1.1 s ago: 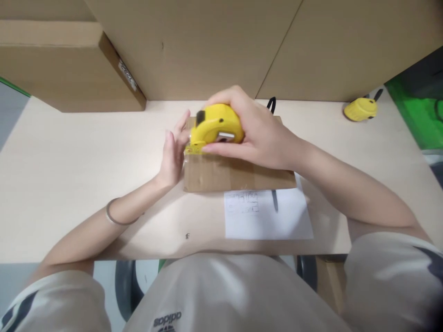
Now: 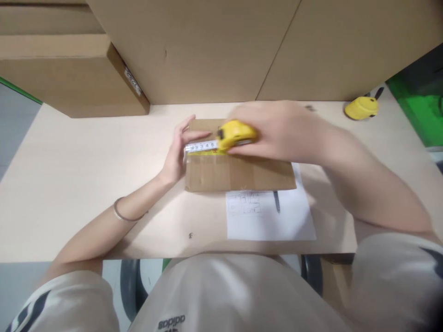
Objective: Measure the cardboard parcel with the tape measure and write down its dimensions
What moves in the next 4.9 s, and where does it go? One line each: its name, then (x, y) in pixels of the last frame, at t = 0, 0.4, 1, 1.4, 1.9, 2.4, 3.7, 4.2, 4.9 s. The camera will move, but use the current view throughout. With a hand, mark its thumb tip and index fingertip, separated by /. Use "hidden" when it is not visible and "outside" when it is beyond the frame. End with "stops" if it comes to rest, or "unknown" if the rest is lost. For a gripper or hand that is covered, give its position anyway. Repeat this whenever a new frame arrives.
yellow tape measure with black strap: (237, 135) (279, 174) (264, 114) (258, 92) (273, 165) (310, 139) hidden (279, 110) (250, 125)
small cardboard parcel with yellow tape: (239, 159) (239, 159) (239, 159) (239, 159) (239, 159) (238, 157) (250, 150) (249, 151) (240, 152)
left hand: (177, 134)/(204, 135) (212, 160)/(222, 144) (253, 232)/(273, 189) (253, 232)/(272, 188) (250, 224)/(275, 201) (188, 128)/(204, 139) (203, 195)/(194, 138) (201, 195)/(179, 121) (193, 121)/(210, 119)
right hand: (235, 150)/(235, 137) (256, 170)/(247, 169) unknown

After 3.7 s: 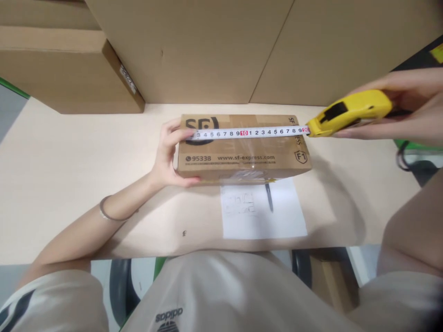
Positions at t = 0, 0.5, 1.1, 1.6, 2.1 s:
yellow tape measure with black strap: hidden (268, 109) (241, 121) (225, 149) (225, 149)
small cardboard parcel with yellow tape: (242, 148) (241, 149) (233, 150) (228, 145) (230, 143)
left hand: (197, 191)/(188, 134) (195, 191)/(174, 118) (187, 118)/(204, 117) (198, 135)/(206, 128) (191, 138)/(203, 123)

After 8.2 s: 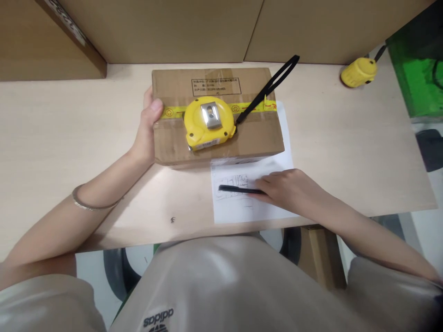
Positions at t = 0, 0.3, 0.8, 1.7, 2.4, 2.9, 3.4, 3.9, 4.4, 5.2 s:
yellow tape measure with black strap: (210, 124) (210, 124) (206, 117) (314, 92) (168, 109) (265, 138) (263, 140) (262, 143) (312, 89) (146, 64)
small cardboard parcel with yellow tape: (217, 116) (217, 116) (217, 116) (217, 116) (217, 116) (217, 116) (217, 116) (217, 116) (217, 115) (228, 116)
black pen: (248, 191) (242, 181) stops
left hand: (159, 104)/(172, 84) (161, 109)/(153, 68) (124, 92)/(174, 93) (157, 109)/(171, 95) (110, 79)/(166, 90) (227, 193)/(224, 170) (233, 186)/(251, 155) (229, 195)/(241, 156) unknown
right hand: (252, 192)/(266, 191) (243, 190)/(267, 186) (194, 144)/(199, 93) (296, 114)/(301, 84) (179, 116)/(148, 110) (268, 133)/(248, 144) unknown

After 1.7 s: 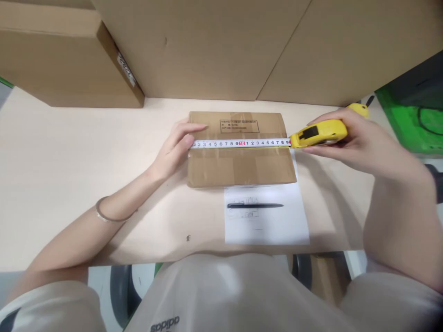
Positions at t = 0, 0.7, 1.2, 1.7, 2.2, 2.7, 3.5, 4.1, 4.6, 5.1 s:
yellow tape measure with black strap: (320, 134) (209, 145) (283, 170) (282, 172) (281, 174) (320, 132) (206, 118) (219, 118) (229, 117) (257, 130)
small cardboard parcel with yellow tape: (240, 149) (240, 149) (240, 149) (240, 149) (240, 149) (237, 145) (248, 148) (257, 150) (256, 154) (237, 142)
left hand: (191, 139)/(202, 128) (163, 118)/(198, 124) (248, 216)/(245, 194) (252, 209)/(269, 182) (252, 218)/(264, 185) unknown
right hand: (306, 150)/(309, 127) (218, 152)/(196, 147) (287, 168)/(269, 175) unknown

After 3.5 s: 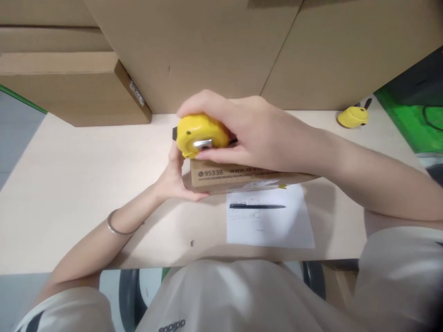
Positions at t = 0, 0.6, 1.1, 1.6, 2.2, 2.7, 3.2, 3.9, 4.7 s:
yellow tape measure with black strap: (201, 135) (212, 133) (221, 132) (246, 141) (236, 160) stops
small cardboard parcel with yellow tape: (245, 155) (253, 157) (252, 161) (235, 151) (237, 154) (236, 158) stops
black pen: (258, 207) (258, 207) (258, 207) (258, 207) (258, 207) (334, 258) (307, 236) (309, 239) (251, 209)

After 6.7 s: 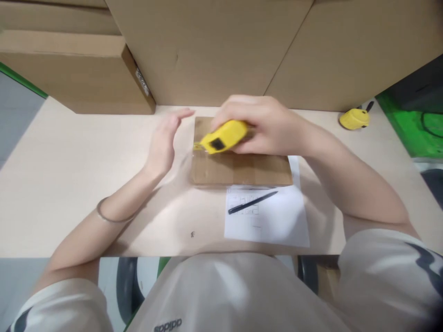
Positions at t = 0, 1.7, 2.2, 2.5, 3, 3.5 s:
yellow tape measure with black strap: (224, 137) (350, 119) (351, 116) (295, 115) (209, 113) (355, 120)
small cardboard parcel with yellow tape: (241, 153) (241, 153) (245, 146) (257, 139) (251, 145) (252, 144)
left hand: (175, 120)/(194, 117) (201, 130)/(195, 110) (193, 119)/(208, 113) (209, 170)/(211, 112) (206, 178)/(190, 107) (204, 178)/(206, 126)
right hand: (231, 150)/(217, 138) (333, 119)/(329, 121) (366, 99)/(318, 111) unknown

